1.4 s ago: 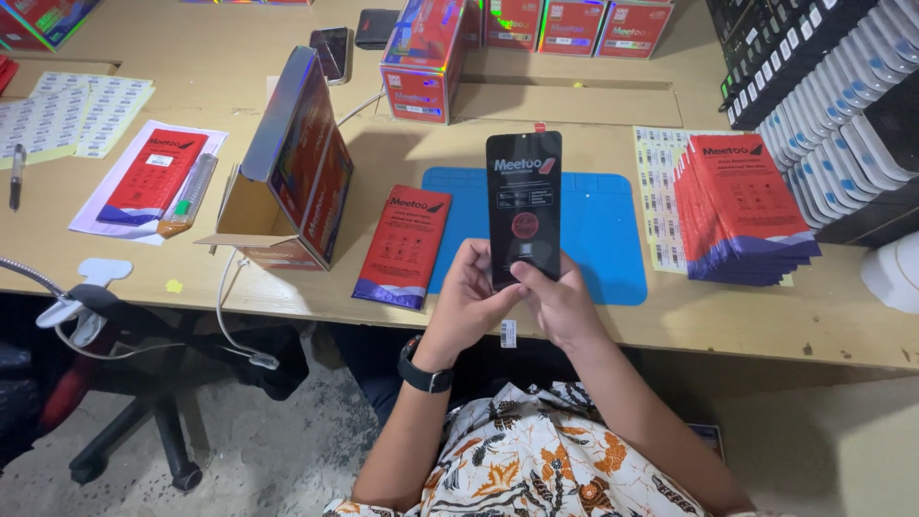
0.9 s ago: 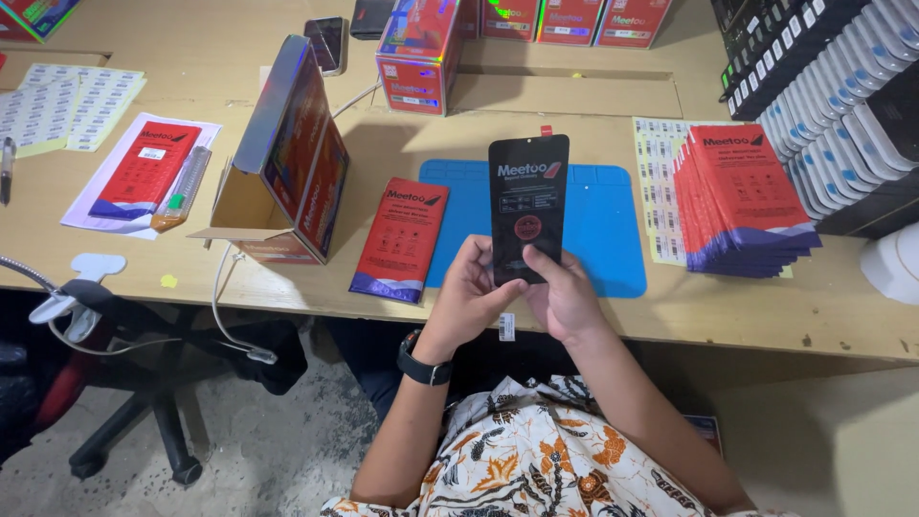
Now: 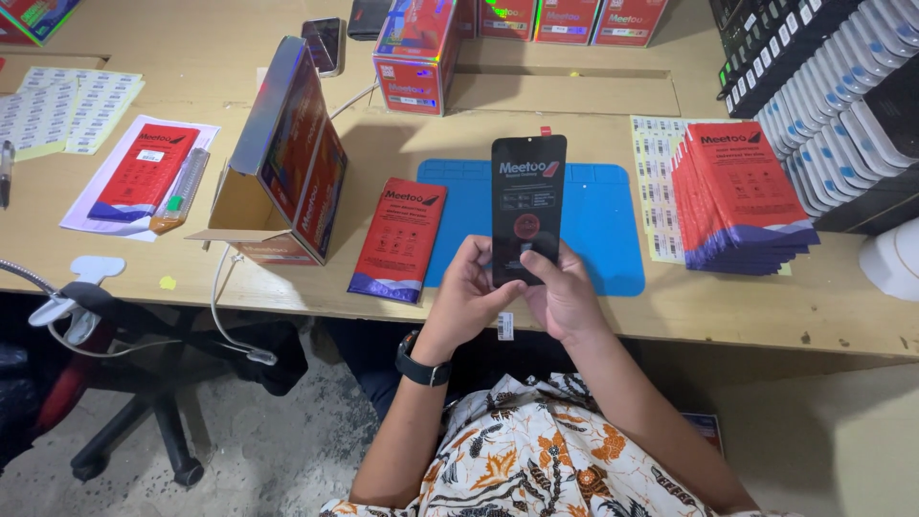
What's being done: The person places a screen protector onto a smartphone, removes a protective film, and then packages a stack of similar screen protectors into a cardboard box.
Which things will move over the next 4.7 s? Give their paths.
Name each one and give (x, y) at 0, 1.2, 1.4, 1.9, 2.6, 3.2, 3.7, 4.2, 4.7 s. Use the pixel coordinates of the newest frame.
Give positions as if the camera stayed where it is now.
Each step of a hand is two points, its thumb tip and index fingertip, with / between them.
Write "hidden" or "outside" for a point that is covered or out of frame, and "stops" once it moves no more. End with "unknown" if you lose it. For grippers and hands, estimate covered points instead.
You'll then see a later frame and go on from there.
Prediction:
right hand: (518, 248)/(521, 240) (524, 248)/(519, 238) (516, 249)/(519, 239) (525, 245)/(524, 249) (526, 241)/(524, 242) (527, 252)/(520, 234) (544, 237)/(529, 239) (535, 241)/(529, 242) (543, 239)/(532, 227)

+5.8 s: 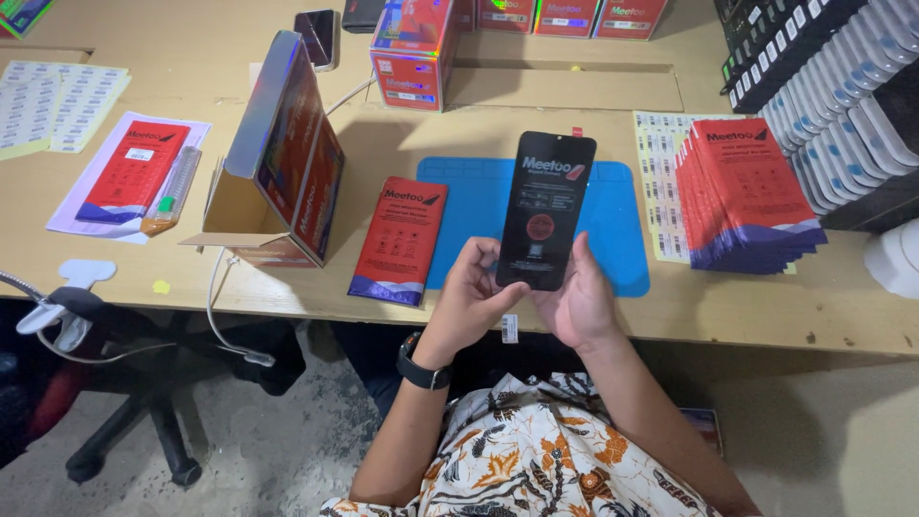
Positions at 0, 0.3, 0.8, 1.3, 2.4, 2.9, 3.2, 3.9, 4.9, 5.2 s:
black phone screen with silver back: (544, 210) (537, 204) (494, 206) (468, 200) (489, 225) (513, 232) (514, 230) (527, 239) (444, 204) (455, 205)
small white barcode sticker: (510, 327) (510, 327) (510, 327) (510, 327) (545, 299) (518, 230) (522, 230) (527, 236) (444, 195) (455, 199)
left hand: (526, 287)/(507, 260) (523, 281)/(501, 254) (501, 258)/(486, 200) (461, 262)/(452, 203) (476, 305)/(471, 215) (479, 310)/(498, 229) (483, 309)/(511, 226) (486, 313)/(515, 236) (449, 250)/(424, 202) (452, 252)/(432, 208)
right hand: (583, 229)/(534, 222) (543, 247)/(533, 233) (489, 280)/(500, 226) (539, 329)/(519, 305) (574, 312)/(573, 314) (514, 231)/(555, 253) (517, 224)/(559, 247) (517, 220)/(577, 177) (564, 297)/(490, 229) (532, 274)/(494, 228)

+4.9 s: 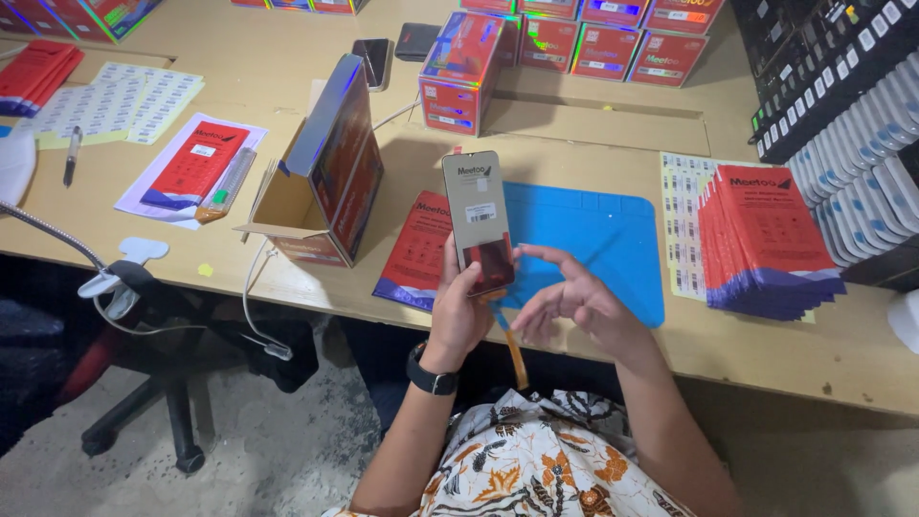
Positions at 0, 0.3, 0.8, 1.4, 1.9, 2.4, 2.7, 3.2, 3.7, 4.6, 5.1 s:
black phone screen with silver back: (480, 221) (489, 223) (512, 232) (511, 232) (473, 219) (541, 233) (551, 251) (600, 231) (616, 237) (610, 238) hidden
small white barcode sticker: (481, 213) (491, 217) (515, 228) (513, 227) (473, 211) hidden hidden hidden hidden hidden hidden
red and purple pouch: (419, 250) (419, 250) (419, 250) (419, 250) (419, 250) (419, 250) (419, 250) (451, 254) (478, 297) (515, 307) (528, 288)
left hand: (479, 265)/(461, 218) (482, 268)/(467, 224) (496, 276)/(489, 230) (491, 277)/(484, 230) (472, 263)/(456, 219) (543, 293)/(538, 238) (482, 272)/(461, 222) (463, 299)/(428, 221) (488, 336)/(466, 246) (519, 358)/(508, 251) (539, 334)/(503, 239)
right hand: (590, 318)/(522, 248) (559, 295)/(525, 249) (544, 286)/(537, 228) (549, 290)/(535, 229) (577, 310)/(524, 243) (536, 287)/(532, 231) (550, 277)/(541, 268) (592, 256)/(591, 235) (606, 267)/(609, 235) (596, 266)/(601, 236) (557, 284)/(550, 230)

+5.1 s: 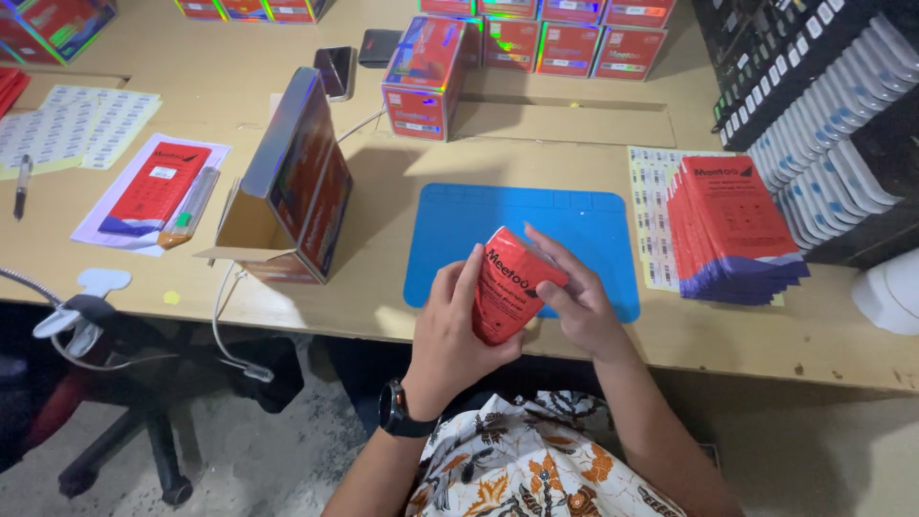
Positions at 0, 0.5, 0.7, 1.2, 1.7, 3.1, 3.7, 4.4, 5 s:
red and purple pouch: (504, 292) (529, 198) (573, 141) (577, 129) (634, 129) hidden hidden hidden hidden
stack of red and purple pouches: (734, 230) (734, 230) (734, 230) (734, 230) (623, 136) (598, 176) (598, 187) (626, 161) (827, 174)
open red holographic cardboard box: (281, 208) (281, 208) (281, 208) (281, 208) (281, 208) (281, 208) (281, 208) (377, 187) (584, 93)
left hand: (521, 334)/(480, 242) (521, 233)/(471, 161) (553, 198)/(514, 125) (570, 162)/(535, 136) (616, 175)/(591, 124) (547, 239)/(531, 150) (278, 251)/(212, 194) (299, 138)/(258, 137) (544, 34)/outside
right hand: (536, 285)/(527, 231) (561, 279)/(574, 230) (591, 182)/(609, 142) (587, 138)/(598, 147) (641, 157)/(665, 158) (577, 241)/(584, 198) (585, 244)/(588, 193) (617, 182)/(616, 152) (818, 244)/(817, 167)

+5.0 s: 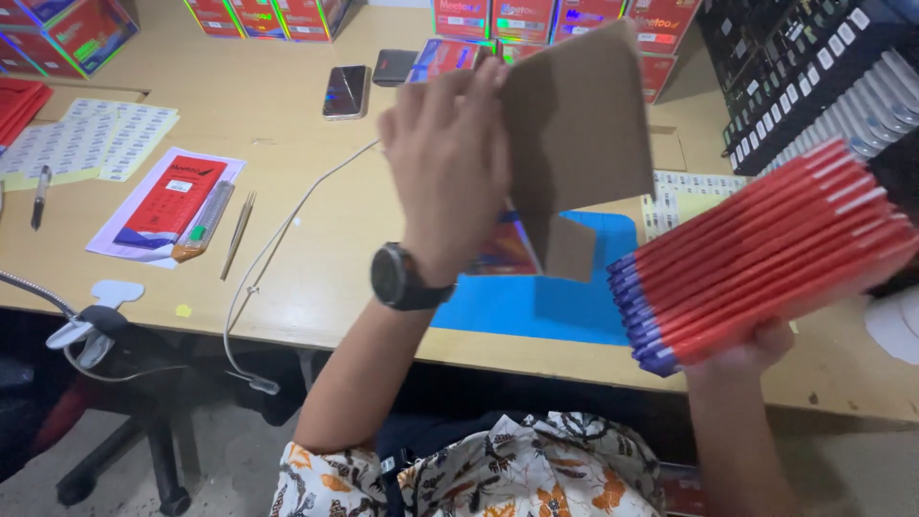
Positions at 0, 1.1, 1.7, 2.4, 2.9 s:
stack of red and purple pouches: (758, 263) (699, 279) (635, 254) (498, 257) (477, 269)
open red holographic cardboard box: (517, 187) (629, 247) (610, 253) (529, 250) (483, 260)
left hand: (491, 113)/(497, 62) (668, 238)/(670, 194) (632, 231)/(638, 192) (460, 262)/(441, 208) (410, 283)/(397, 241)
right hand: (756, 327)/(751, 252) (653, 326)/(685, 272) (586, 310)/(640, 246) (485, 309)/(511, 220) (459, 319)/(449, 252)

